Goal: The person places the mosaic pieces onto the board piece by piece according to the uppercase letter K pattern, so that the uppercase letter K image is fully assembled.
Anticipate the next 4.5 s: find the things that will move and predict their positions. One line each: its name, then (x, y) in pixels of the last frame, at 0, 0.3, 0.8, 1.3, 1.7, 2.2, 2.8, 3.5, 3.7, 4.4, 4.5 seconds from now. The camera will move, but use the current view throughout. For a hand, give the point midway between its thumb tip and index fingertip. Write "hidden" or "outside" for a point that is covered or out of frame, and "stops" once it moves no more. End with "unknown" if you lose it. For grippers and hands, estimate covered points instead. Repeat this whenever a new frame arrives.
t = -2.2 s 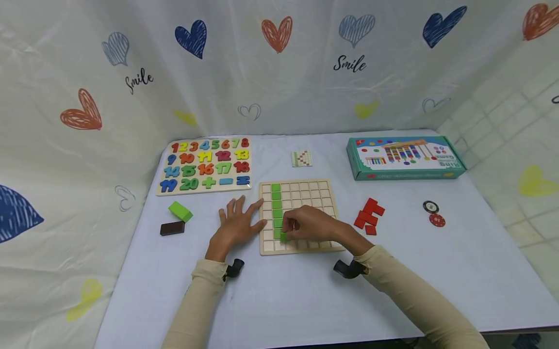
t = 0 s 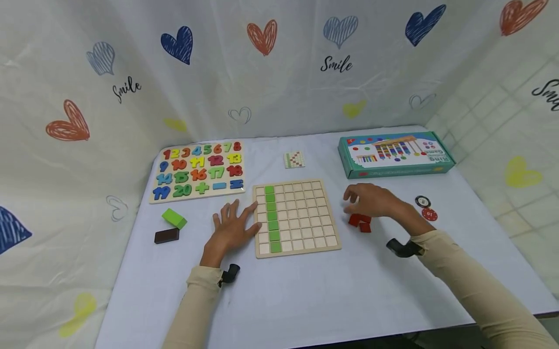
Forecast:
red mosaic tile: (365, 200) (365, 200) (364, 200) (365, 199) (337, 190) (307, 186) stops
right hand: (352, 207) (373, 204) (374, 204) (373, 200) (347, 189) (316, 183) (314, 184) (340, 187) (362, 197) (382, 208) (382, 208)

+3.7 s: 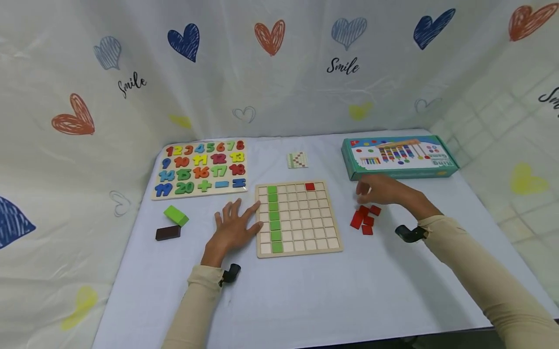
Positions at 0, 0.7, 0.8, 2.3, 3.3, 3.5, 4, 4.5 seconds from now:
red mosaic tile: (375, 210) (374, 208) (374, 208) (306, 194) stops
right hand: (366, 199) (385, 211) (385, 211) (318, 193) (310, 195) (310, 195) (330, 193) (371, 210)

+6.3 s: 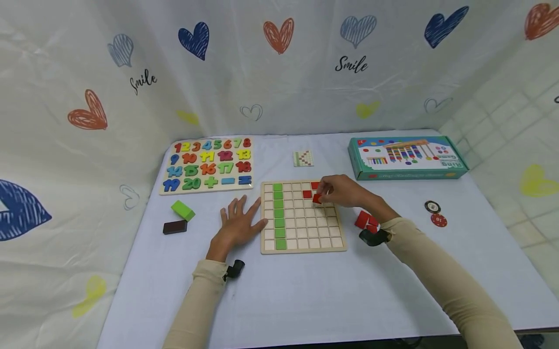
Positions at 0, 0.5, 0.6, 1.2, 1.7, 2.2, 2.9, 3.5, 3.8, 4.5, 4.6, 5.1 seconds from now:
red mosaic tile: (317, 199) (297, 203) stops
red mosaic tile: (363, 215) (363, 215) (363, 215) (363, 215) (363, 215) (363, 215) (362, 215) (362, 214) (361, 206) (297, 205) (291, 209) (289, 214)
right hand: (327, 198) (307, 201) (307, 201) (307, 200) (329, 194) (367, 213) (368, 219) (370, 214) (368, 207) (307, 205) (301, 209) (297, 213)

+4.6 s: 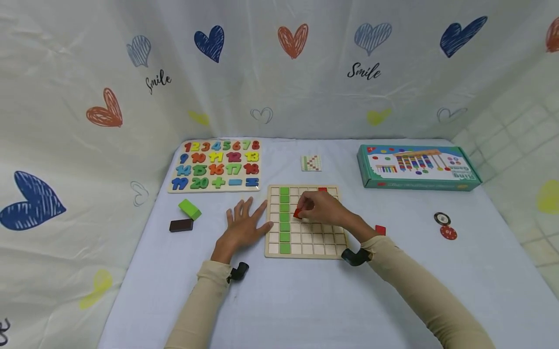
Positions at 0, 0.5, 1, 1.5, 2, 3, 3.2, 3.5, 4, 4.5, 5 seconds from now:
red mosaic tile: (381, 230) (381, 230) (381, 230) (381, 230) (381, 230) (381, 230) (381, 230) (378, 227) (343, 213) (306, 227) (306, 227)
right hand: (308, 214) (303, 217) (304, 219) (329, 210) (380, 223) (391, 232) (390, 231) (387, 228) (352, 214) (316, 227) (315, 227)

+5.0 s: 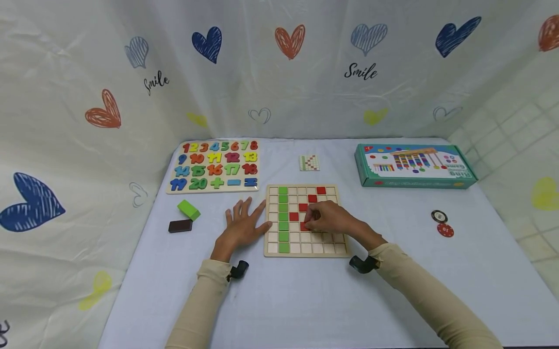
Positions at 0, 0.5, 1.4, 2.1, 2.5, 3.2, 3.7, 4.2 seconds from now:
red mosaic tile: hidden hidden (364, 229) (364, 228) (365, 228) (328, 229) (316, 237) (316, 237)
right hand: (314, 227) (316, 225) (372, 227) (374, 231) (374, 230) (338, 229) (324, 237) (328, 231)

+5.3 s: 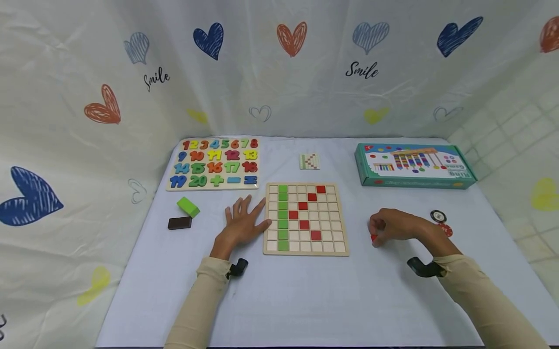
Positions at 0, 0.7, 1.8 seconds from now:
red mosaic tile: (375, 237) (371, 234) (331, 245)
right hand: (381, 242) (373, 233) (335, 245)

